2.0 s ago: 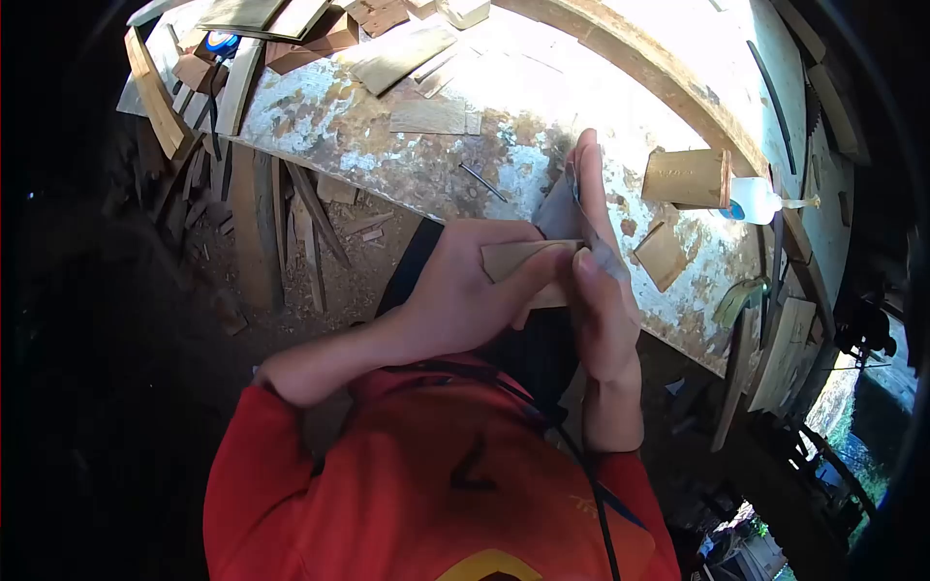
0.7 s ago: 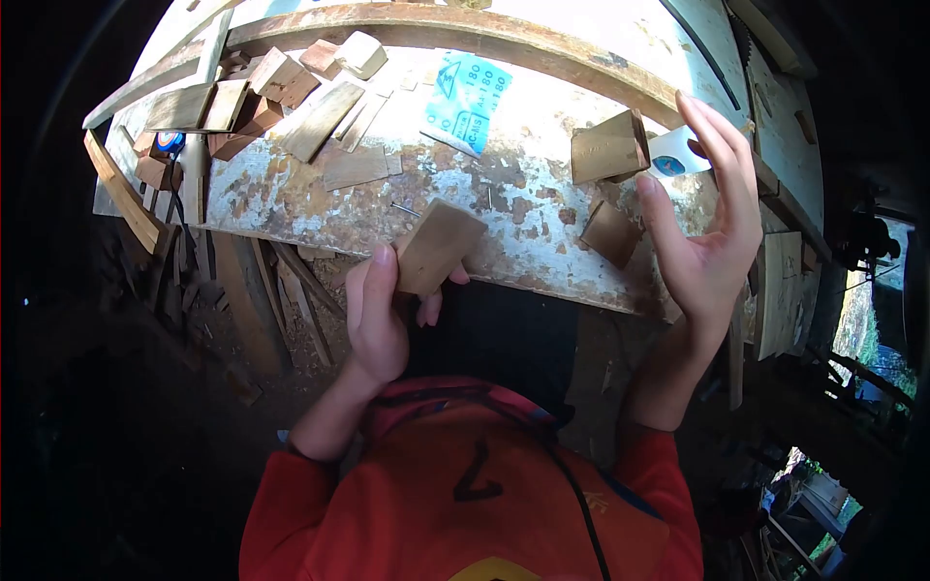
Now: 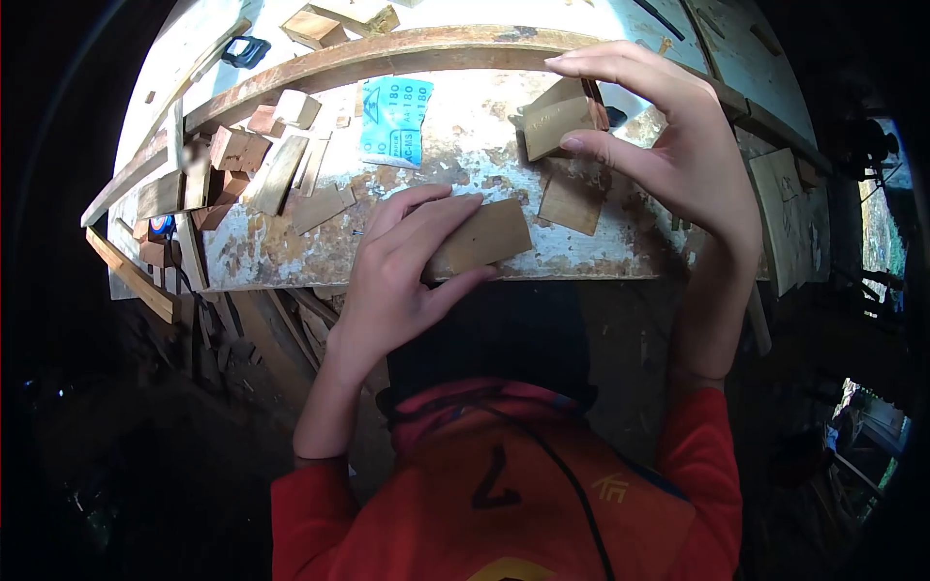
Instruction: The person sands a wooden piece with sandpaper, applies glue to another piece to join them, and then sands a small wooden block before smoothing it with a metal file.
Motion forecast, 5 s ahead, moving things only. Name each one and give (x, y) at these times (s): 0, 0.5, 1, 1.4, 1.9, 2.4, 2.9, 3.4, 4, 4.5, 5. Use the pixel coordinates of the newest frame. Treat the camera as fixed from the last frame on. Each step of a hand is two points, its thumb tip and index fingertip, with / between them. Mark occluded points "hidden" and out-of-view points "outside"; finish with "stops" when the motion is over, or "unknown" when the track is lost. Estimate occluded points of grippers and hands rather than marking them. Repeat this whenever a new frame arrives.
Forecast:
rectangular thin wooden piece: (482, 238) (506, 208) (516, 203) (516, 203) (516, 203) (516, 203) (516, 203) (516, 203) (457, 202) stops
squarish thin wooden piece: (573, 200) (573, 200) (572, 157) (499, 193) (494, 205) (483, 202) (474, 203) (473, 203) (485, 202) (491, 201) hidden
wedge-shaped wooden assembly: (562, 119) (658, 187) (661, 190) (659, 188) (659, 188) (659, 190) (660, 190) (664, 192) (662, 190) (595, 177) (489, 179)
left hand: (479, 271)/(477, 202) (522, 233)/(552, 152) (569, 179)/(576, 124) (506, 221)/(501, 142) (491, 231)/(514, 159) (479, 227)/(504, 149) (470, 231)/(492, 151) (447, 229)/(464, 143) (449, 228)/(448, 142) (457, 226)/(460, 138) (462, 226)/(457, 132)
right hand: (581, 141)/(563, 67) (677, 214)/(683, 151) (673, 217)/(687, 150) (669, 215)/(683, 148) (668, 213)/(681, 149) (667, 215)/(681, 150) (665, 216)/(680, 152) (668, 219)/(688, 148) (662, 213)/(685, 142) (595, 204)/(614, 104) (479, 228)/(474, 105)

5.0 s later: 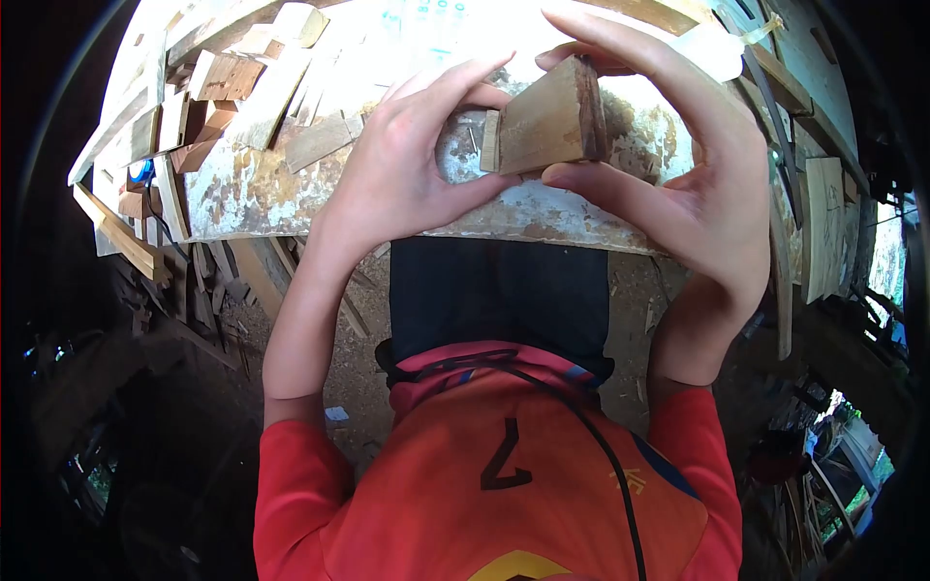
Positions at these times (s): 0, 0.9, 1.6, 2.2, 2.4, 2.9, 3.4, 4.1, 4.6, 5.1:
wedge-shaped wooden assembly: (552, 119) (539, 122) stops
left hand: (503, 173)/(517, 53) (499, 169)/(515, 50) (496, 166)/(510, 48) (492, 168)/(500, 46) (490, 172)/(491, 38) (495, 174)/(490, 37) (489, 171)/(483, 37) (489, 172)/(490, 39) stops
right hand: (550, 183)/(571, 13) (581, 185)/(575, 69) (571, 183)/(581, 100) (563, 179)/(577, 98) (563, 177)/(579, 96) stops

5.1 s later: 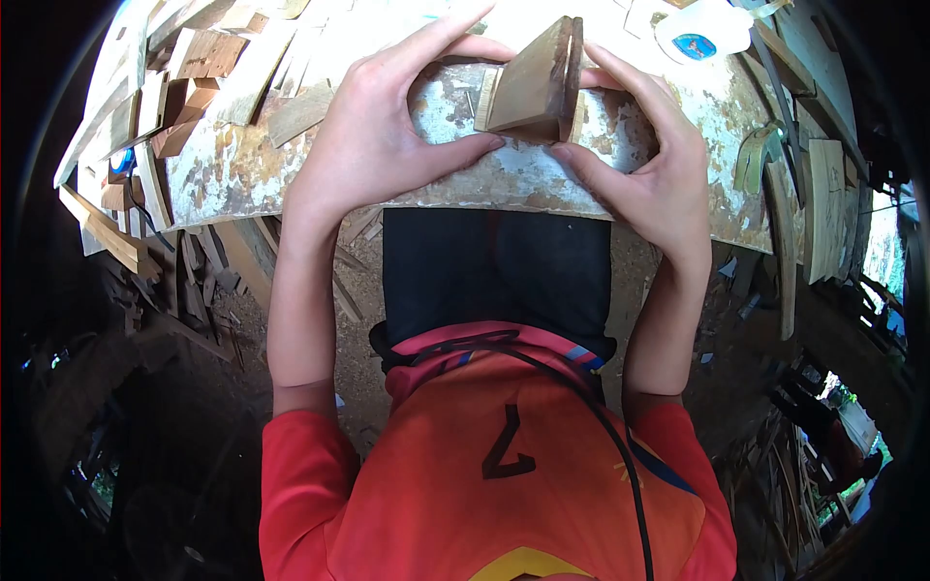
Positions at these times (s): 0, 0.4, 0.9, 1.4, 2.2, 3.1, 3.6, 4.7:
wedge-shaped wooden assembly: (536, 83) (539, 83) (546, 85) stops
right hand: (566, 148)/(590, 54) (567, 148)/(588, 53) (574, 148)/(599, 52) (581, 152)/(604, 56) stops

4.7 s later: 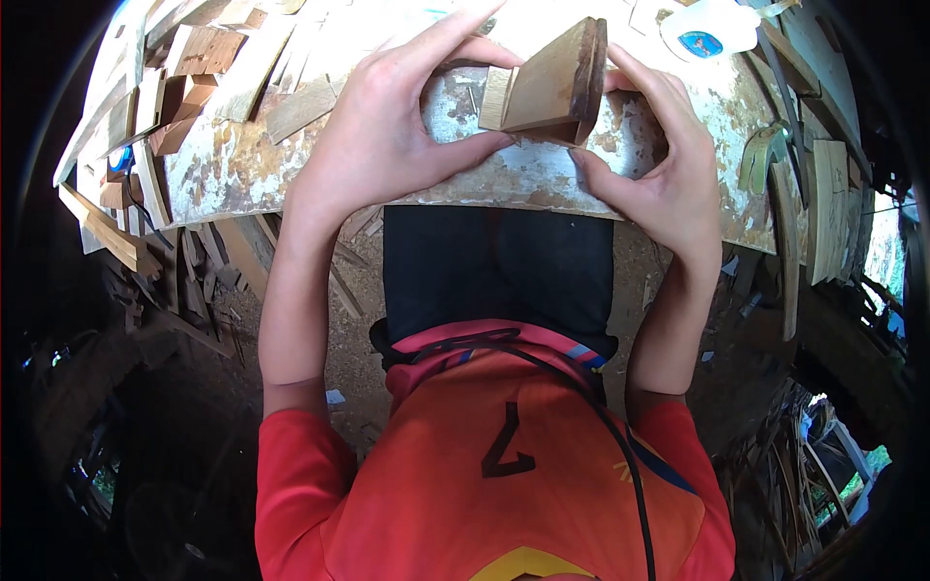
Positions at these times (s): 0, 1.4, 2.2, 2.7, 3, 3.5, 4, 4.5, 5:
rectangular thin wooden piece: (494, 99) (504, 95) hidden hidden outside (583, 49) (562, 108) (569, 116) (568, 115)
wedge-shaped wooden assembly: (557, 83) (581, 73) hidden hidden hidden (693, 29) (632, 102) (634, 121) (627, 119)
left hand: (498, 135)/outside (501, 127)/outside (382, 28)/(409, 13) (376, 61)/(370, 18) (447, 62)/outside (606, 112)/outside (565, 149)/(606, 2) (569, 146)/(621, 16) (543, 107)/(564, 19)
right hand: (591, 151)/(605, 49) (601, 152)/(628, 56) unknown

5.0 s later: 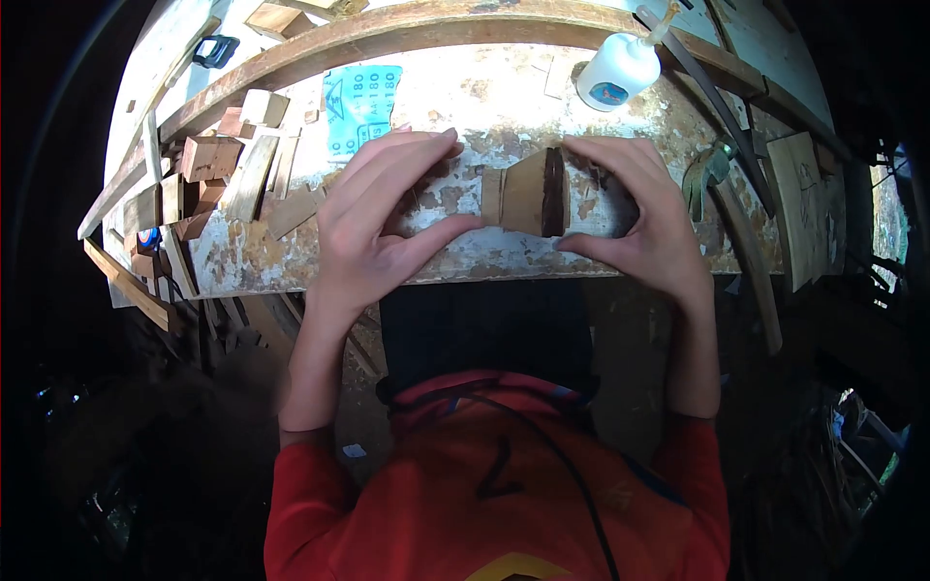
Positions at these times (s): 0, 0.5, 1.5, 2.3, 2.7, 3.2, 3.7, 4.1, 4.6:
long metal file: (709, 94) (709, 94) (709, 94) (709, 94) (709, 94) (709, 94) (709, 94) (718, 106) (691, 90)
short pale wooden slat: (254, 177) (254, 177) (254, 177) (254, 177) (254, 177) (254, 177) (260, 158) (254, 173) (250, 154)
left hand: (455, 203)/(447, 134) (250, 219)/(242, 197) (275, 153)/(270, 135) (195, 185)/(153, 145) (117, 297)/(117, 283) (205, 207)/(188, 172) (287, 132)/(291, 87) (267, 145)/(261, 107) (243, 109)/(235, 76)
right hand: (575, 227)/(575, 149) (733, 192)/(728, 175) (752, 189)/(736, 201) (724, 175)/(710, 182) (729, 163)/(717, 163) (757, 192)/(747, 192) (772, 218)/(770, 218) (770, 198)/(785, 180) (758, 192)/(766, 182)

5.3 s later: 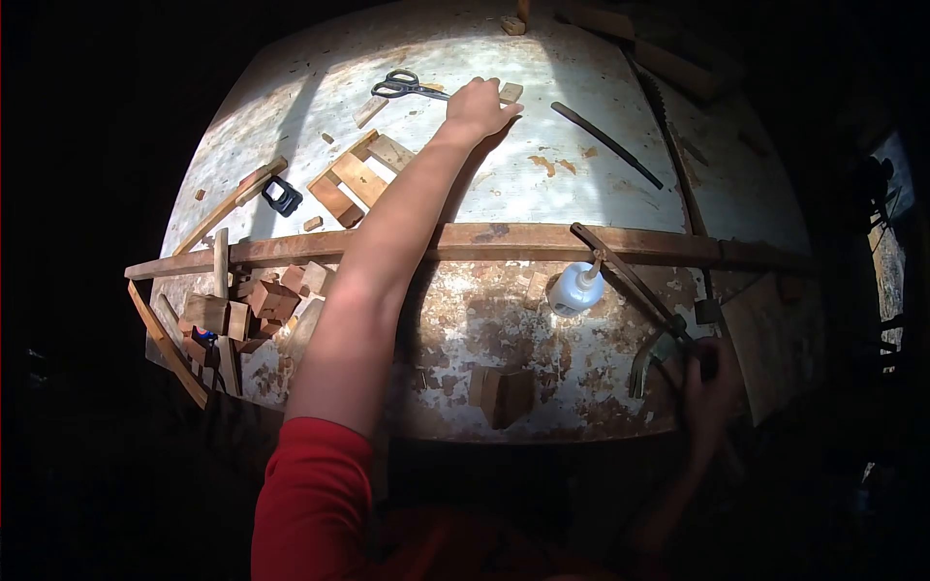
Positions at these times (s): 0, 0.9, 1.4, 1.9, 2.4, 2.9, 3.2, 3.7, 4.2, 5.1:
long metal file: (632, 279) (637, 279) (638, 272) (649, 271) (647, 269) (646, 270) (645, 271) (647, 270) (648, 269) hidden
tiny wooden block: (327, 138) (325, 139) (370, 223) (475, 380) (474, 388) stops
left hand: (515, 111)/(496, 94) (328, 137)/(313, 136) (366, 233)/(372, 216) (468, 392)/(470, 376) (467, 396)/(471, 381) stops

